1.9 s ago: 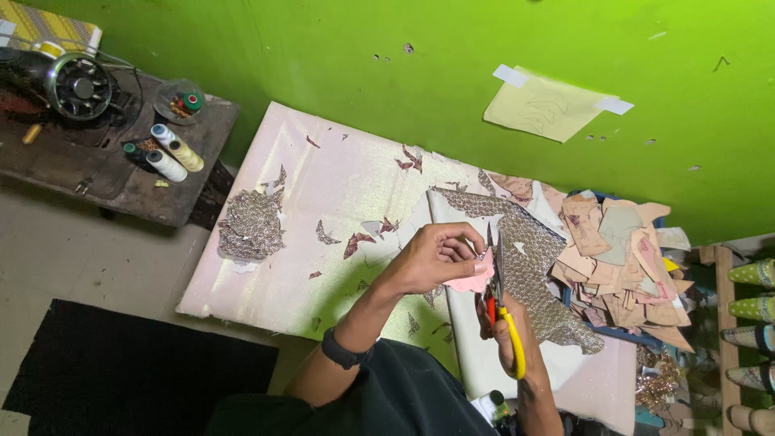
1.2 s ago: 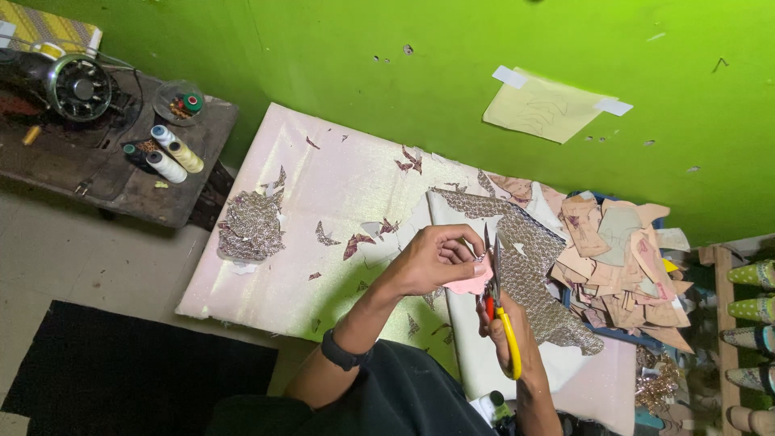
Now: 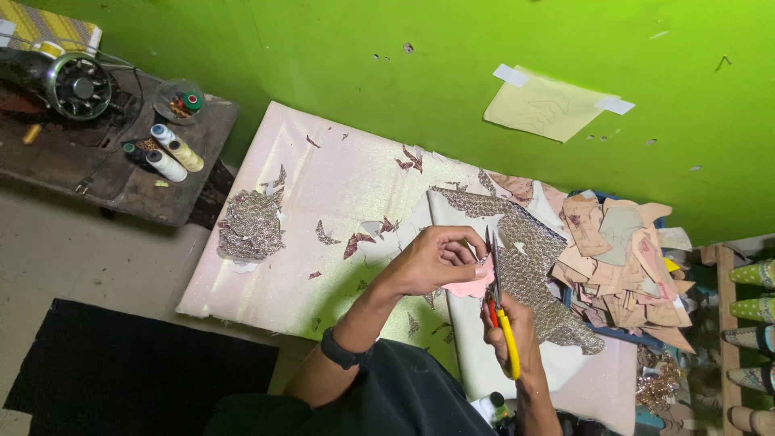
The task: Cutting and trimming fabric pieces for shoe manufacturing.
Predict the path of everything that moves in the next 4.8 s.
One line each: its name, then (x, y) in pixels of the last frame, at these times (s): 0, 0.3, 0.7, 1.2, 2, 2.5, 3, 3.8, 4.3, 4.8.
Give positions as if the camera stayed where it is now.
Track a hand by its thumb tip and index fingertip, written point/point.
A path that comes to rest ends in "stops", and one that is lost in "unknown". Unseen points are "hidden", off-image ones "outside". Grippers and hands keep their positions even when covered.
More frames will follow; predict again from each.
scissors with yellow and red handles: (498, 300) (496, 300) (496, 299) (495, 299) (496, 300) (493, 295) (499, 293) (535, 292) (589, 302) (690, 325)
pink pattern template: (475, 281) (473, 282) (471, 281) (472, 280) (471, 277) (469, 280) (473, 279) (474, 305) (511, 299) (611, 311)
small glitter fabric cutout: (481, 263) (479, 263) (477, 263) (478, 262) (476, 259) (475, 260) (478, 263) (483, 296) (515, 292) (615, 304)
left hand: (483, 272)/(484, 261) (482, 271)/(483, 260) (480, 272)/(480, 263) (479, 271)/(480, 260) (479, 269)/(478, 256) (479, 269)/(481, 255) (482, 271)/(479, 260) (482, 304)/(484, 292) (513, 316)/(507, 274) (607, 313)/(602, 298)
right hand: (497, 333)/(487, 320) (495, 335)/(482, 313) (489, 334)/(487, 320) (489, 334)/(482, 315) (483, 330)/(485, 305) (464, 322)/(501, 311) (472, 318)/(497, 315) (492, 300)/(506, 280) (542, 304)/(563, 304) (639, 319)/(664, 323)

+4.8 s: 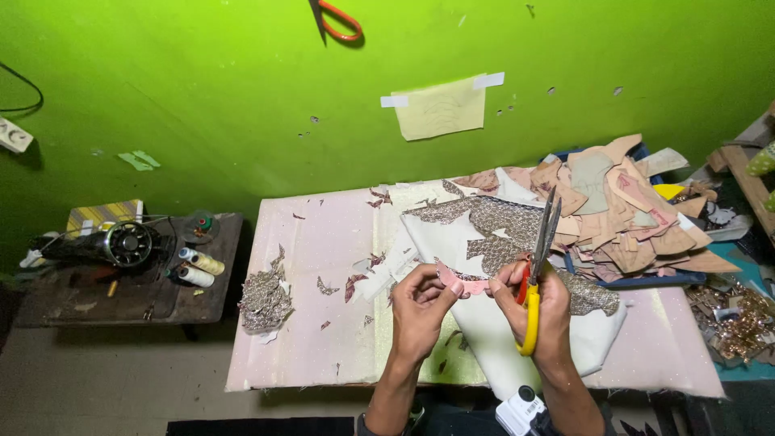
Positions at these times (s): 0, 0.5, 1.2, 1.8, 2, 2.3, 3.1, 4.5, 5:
scissors with yellow and red handles: (535, 274) (592, 256) (653, 225) (593, 238) (572, 259) (567, 263) stops
pink pattern template: (464, 285) (516, 261) (572, 223) (537, 175) (535, 175) (537, 181) (554, 194) (563, 199) (563, 199)
small glitter fabric cutout: (465, 277) (518, 252) (577, 217) (542, 169) (540, 170) (541, 176) (559, 191) (566, 196) (566, 196)
left hand: (459, 287)/(455, 276) (515, 263)/(508, 256) (567, 227)/(554, 207) (529, 179)/(522, 158) (527, 177)/(522, 156) (529, 184)/(525, 163) (546, 194)/(541, 174) (553, 199)/(552, 178) (555, 200)/(553, 178)
right hand: (493, 284)/(512, 280) (549, 268)/(574, 258) (598, 240)/(619, 229) (577, 253)/(569, 246) (565, 270)/(561, 273) (562, 275)/(563, 276) (562, 279)/(563, 280) (578, 286)/(568, 278) (580, 292)/(570, 280)

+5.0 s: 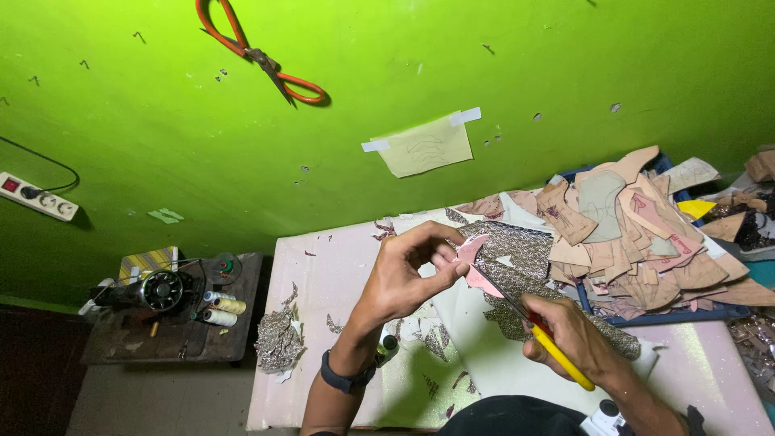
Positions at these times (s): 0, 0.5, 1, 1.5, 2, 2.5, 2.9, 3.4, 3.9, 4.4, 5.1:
scissors with yellow and red handles: (524, 316) (525, 316) (523, 314) (522, 312) (521, 312) (518, 308) (517, 302) (515, 299) (514, 296) (512, 289) (521, 284)
pink pattern template: (473, 266) (476, 269) (479, 273) (482, 275) (485, 279) (491, 282) (494, 275) (495, 272) (496, 274) (496, 273) (502, 278)
small glitter fabric cutout: (476, 263) (479, 265) (480, 269) (483, 271) (486, 276) (494, 277) (497, 271) (498, 267) (498, 270) (499, 268) hidden
left hand: (464, 269)/(463, 244) (467, 271)/(462, 250) (471, 273)/(462, 242) (471, 276)/(452, 234) (474, 280)/(455, 243) (480, 283)/(469, 261) (483, 277)/(471, 252) (485, 276)/(472, 250) (487, 278)/(474, 252) (487, 278)/(474, 253) (491, 282)/(479, 258)
right hand: (526, 353)/(538, 329) (528, 354)/(538, 328) (520, 353)/(535, 323) (518, 351)/(537, 321) (520, 352)/(537, 319) (514, 350)/(523, 317) (506, 339)/(515, 310) (500, 324)/(514, 311) (498, 321)/(515, 311) (503, 310)/(514, 308) (513, 296)/(517, 310)

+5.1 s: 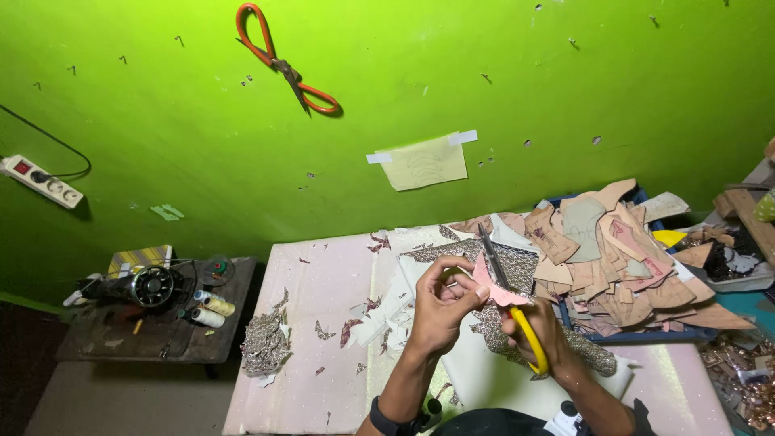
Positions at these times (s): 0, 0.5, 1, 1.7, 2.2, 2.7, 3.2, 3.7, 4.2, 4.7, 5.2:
scissors with yellow and red handles: (509, 298) (546, 310) (533, 366) (532, 384) (518, 384) stops
pink pattern template: (494, 286) (457, 318) (431, 368) (366, 414) outside outside (223, 417) (215, 363) (235, 339) (255, 332) (234, 346)
small glitter fabric cutout: hidden hidden hidden hidden outside outside (210, 418) (204, 369) (223, 352) (233, 344) hidden
left hand: (484, 290)/(473, 267) (452, 322)/(446, 305) (430, 375)/(425, 367) (363, 420)/(361, 416) outside outside (203, 424)/(201, 423) (198, 368)/(198, 369) (226, 346)/(226, 347) (227, 339)/(227, 346) (235, 348)/(242, 347)
right hand: (501, 308)/(504, 323) (523, 327)/(556, 328) (537, 381)/(555, 369) (531, 406)/(547, 400) outside outside (216, 422)/(223, 419) (212, 364)/(214, 366) (224, 343)/(235, 342) (252, 328)/(256, 332) (238, 335)/(242, 336)

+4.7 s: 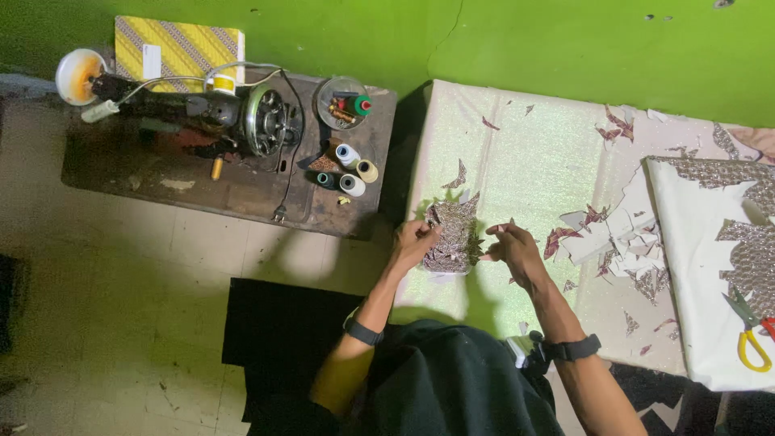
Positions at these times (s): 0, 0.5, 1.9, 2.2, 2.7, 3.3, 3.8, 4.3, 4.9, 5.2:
scissors with yellow and red handles: (753, 323) (753, 323) (753, 323) (753, 323) (768, 304) (766, 303) outside outside outside outside
pink pattern template: (496, 234) (528, 272) outside outside outside outside outside outside outside outside
left hand: (438, 231)/(431, 238) (526, 274)/(526, 270) outside outside outside outside outside outside outside (769, 269)/(774, 257)
right hand: (497, 231)/(490, 232) (552, 266)/(544, 262) outside outside outside outside outside outside outside outside

